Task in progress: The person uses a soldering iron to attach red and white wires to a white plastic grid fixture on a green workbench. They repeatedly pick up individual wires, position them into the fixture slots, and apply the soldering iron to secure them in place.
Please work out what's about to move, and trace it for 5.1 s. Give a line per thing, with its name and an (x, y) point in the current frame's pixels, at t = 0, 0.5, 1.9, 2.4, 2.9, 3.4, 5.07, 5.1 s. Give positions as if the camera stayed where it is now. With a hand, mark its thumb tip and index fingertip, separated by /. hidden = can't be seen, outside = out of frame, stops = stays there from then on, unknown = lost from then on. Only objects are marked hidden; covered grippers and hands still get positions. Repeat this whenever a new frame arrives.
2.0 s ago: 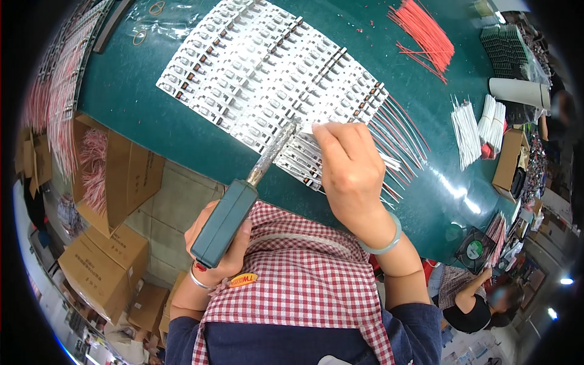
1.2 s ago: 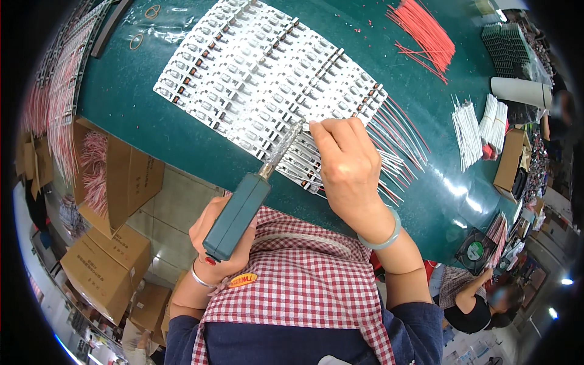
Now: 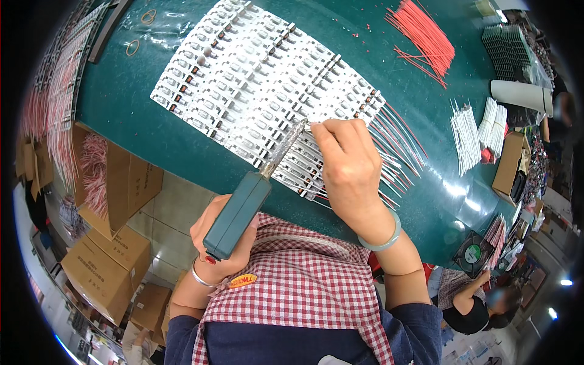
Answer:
green soldering iron: (250, 191) (241, 197) (244, 191) (251, 182) (260, 181) (247, 186) (254, 168) (255, 167)
bunch of white wires: (384, 160) (384, 159) (387, 146) (392, 142) (390, 144) (390, 145) (401, 135) (401, 135)
left hand: (252, 219)/(249, 205) (248, 223)/(243, 208) (250, 218)/(245, 205) (253, 217)/(248, 202) (258, 211)/(255, 200) (251, 216)/(247, 203) (257, 205)/(251, 186) (257, 204)/(252, 185)
right hand: (324, 148)/(320, 125) (324, 147)/(320, 127) (327, 142)/(323, 119) (334, 135)/(331, 112) (332, 138)/(328, 115) (334, 139)/(327, 116) (344, 117)/(337, 101) (344, 116)/(337, 100)

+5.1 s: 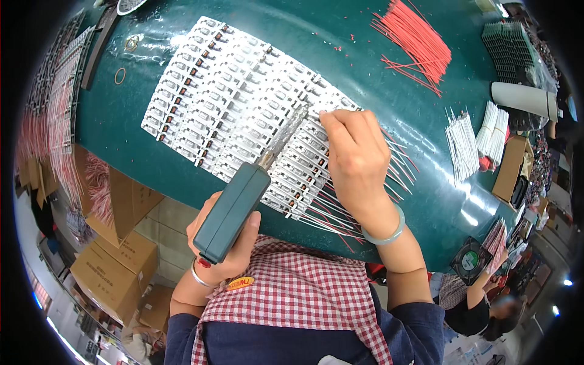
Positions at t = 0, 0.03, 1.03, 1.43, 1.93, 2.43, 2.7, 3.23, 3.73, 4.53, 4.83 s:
green soldering iron: (248, 182) (249, 181) (248, 184) (248, 181) (259, 171) (250, 173) (250, 174) (260, 162) (264, 157) (259, 153) (243, 158)
bunch of white wires: (392, 148) (392, 148) (389, 150) (395, 144) (392, 143) (393, 145) (392, 145) (398, 141) (397, 138) stops
left hand: (252, 216)/(246, 200) (252, 215)/(247, 199) (252, 220)/(249, 206) (254, 217)/(247, 198) (259, 211)/(255, 195) (255, 213)/(251, 198) (255, 213)/(251, 195) (262, 204)/(256, 187) (264, 198)/(258, 184) (266, 195)/(260, 183) (260, 205)/(250, 189)
right hand: (335, 129)/(327, 115) (335, 129)/(327, 115) (328, 136)/(324, 118) (331, 136)/(329, 114) (332, 131)/(329, 110) (332, 130)/(328, 111) (332, 131)/(328, 112) (341, 119)/(336, 103) (339, 120)/(336, 105) (338, 117)/(336, 103) (340, 114)/(338, 103)

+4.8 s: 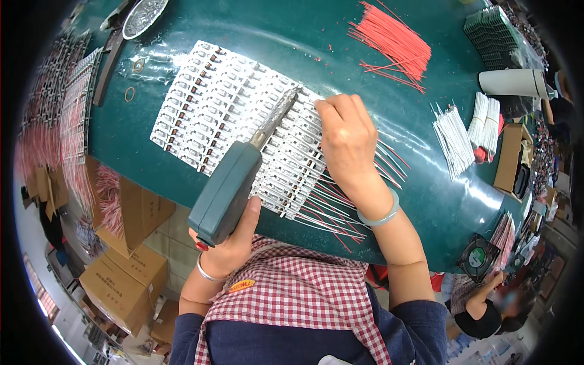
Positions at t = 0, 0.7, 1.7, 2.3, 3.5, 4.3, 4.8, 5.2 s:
green soldering iron: (239, 163) (225, 161) (245, 142) (235, 150) (236, 139) (267, 138) (261, 141) (252, 148)
small bunch of red wires: (393, 74) (393, 74) (405, 34) (409, 57) (357, 111) stops
left hand: (256, 205)/(246, 191) (246, 198)/(233, 176) (269, 191)/(240, 160) (258, 196)/(231, 168) (249, 182)/(237, 154) (271, 176)/(265, 166) (267, 180)/(262, 167) (263, 189)/(256, 176)
right hand: (326, 119)/(322, 109) (408, 107)/(415, 84) (417, 36)/(415, 32) (411, 45)/(410, 46) (337, 105)/(331, 96) (337, 115)/(331, 95) (338, 113)/(332, 94) (336, 118)/(333, 97)

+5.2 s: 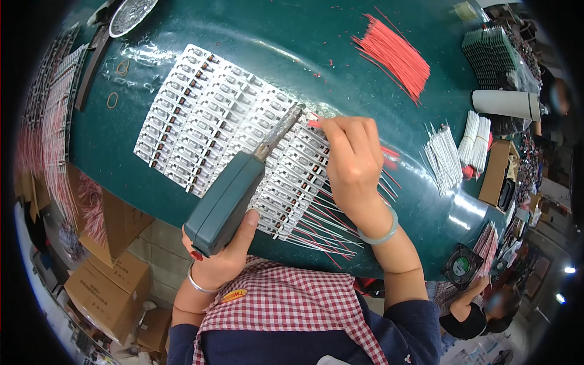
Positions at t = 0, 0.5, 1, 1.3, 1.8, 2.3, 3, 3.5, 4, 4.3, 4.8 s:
green soldering iron: (241, 173) (249, 176) (256, 176) (243, 181) (242, 187) (251, 186) (237, 195) (243, 195) (244, 195) (232, 201) (233, 205)
small bunch of red wires: (354, 139) (349, 143) (349, 142) (348, 142) (344, 150) (344, 151) (339, 160) (338, 159) (338, 157) (339, 158) (333, 168)
left hand: (253, 216)/(245, 203) (254, 215)/(247, 200) (256, 213)/(249, 203) (252, 219)/(243, 205) (249, 224)/(241, 210) (251, 222)/(245, 212) (245, 232)/(237, 216) (247, 231)/(240, 219) (246, 231)/(239, 221) (240, 236)/(232, 223) (239, 240)/(230, 226)
right hand: (329, 140)/(327, 119) (323, 144)/(321, 125) (324, 144)/(321, 125) (323, 142)/(321, 125) (319, 152)/(318, 133) (318, 150)/(316, 131) (315, 160)/(313, 139) (313, 158)/(309, 140) (311, 156)/(308, 140) (312, 157)/(308, 141) (308, 167)/(303, 150)

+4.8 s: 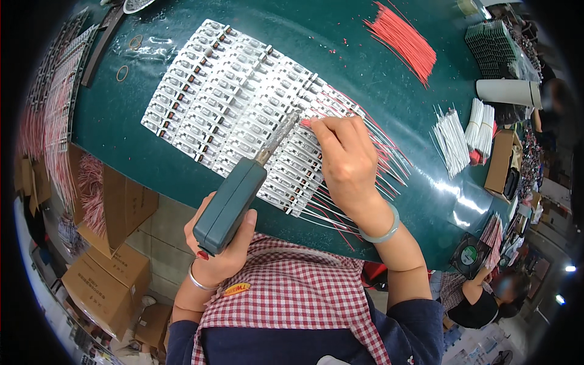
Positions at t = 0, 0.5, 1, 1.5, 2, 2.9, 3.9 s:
green soldering iron: (245, 177) (252, 175) (247, 176) (234, 184) (236, 184) (243, 185) (235, 192)
small bunch of red wires: (349, 140) (348, 140) (348, 139) (351, 141) (355, 147) (341, 151) (338, 156)
left hand: (249, 215)/(241, 199) (253, 211)/(247, 197) (250, 214)/(243, 202) (245, 219)/(236, 204) (245, 222)/(235, 206) (247, 223)/(239, 208) (242, 229)/(232, 214)
right hand: (323, 140)/(319, 121) (321, 138)/(320, 120) (320, 135)/(319, 121) (323, 143)/(322, 121) (329, 147)/(329, 126) (318, 146)/(312, 132) (316, 153)/(308, 136)

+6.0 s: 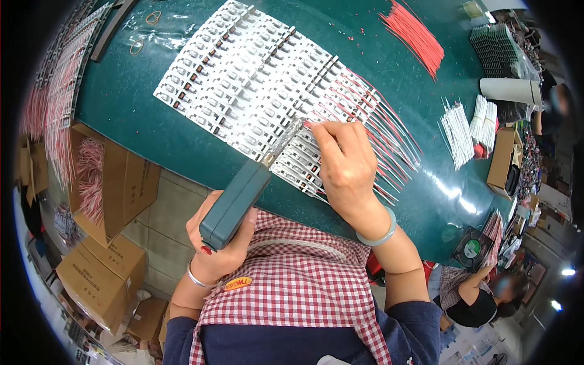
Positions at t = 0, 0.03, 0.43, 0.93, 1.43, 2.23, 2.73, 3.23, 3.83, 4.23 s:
green soldering iron: (250, 178) (250, 178) (238, 183) (239, 187) (245, 187) (234, 197) (239, 195) (225, 206) (234, 204) (221, 209)
small bunch of red wires: (348, 143) (348, 143) (348, 143) (345, 150) (343, 151) (338, 158) (338, 158) (339, 159) (333, 165) (335, 164)
left hand: (250, 215)/(244, 201) (250, 215)/(244, 200) (245, 219)/(239, 204) (244, 222)/(239, 207) (246, 222)/(240, 209) (240, 231)/(234, 216) (242, 231)/(236, 216) (236, 237)/(227, 222) (239, 237)/(232, 225) (234, 240)/(224, 225)
right hand: (322, 143)/(320, 125) (321, 142)/(320, 125) (323, 142)/(321, 125) (320, 151)/(317, 132) (319, 149)/(314, 133) (313, 156)/(309, 141) (311, 156)/(309, 142) (313, 156)/(307, 144) (306, 161)/(303, 150) (310, 161)/(302, 150)

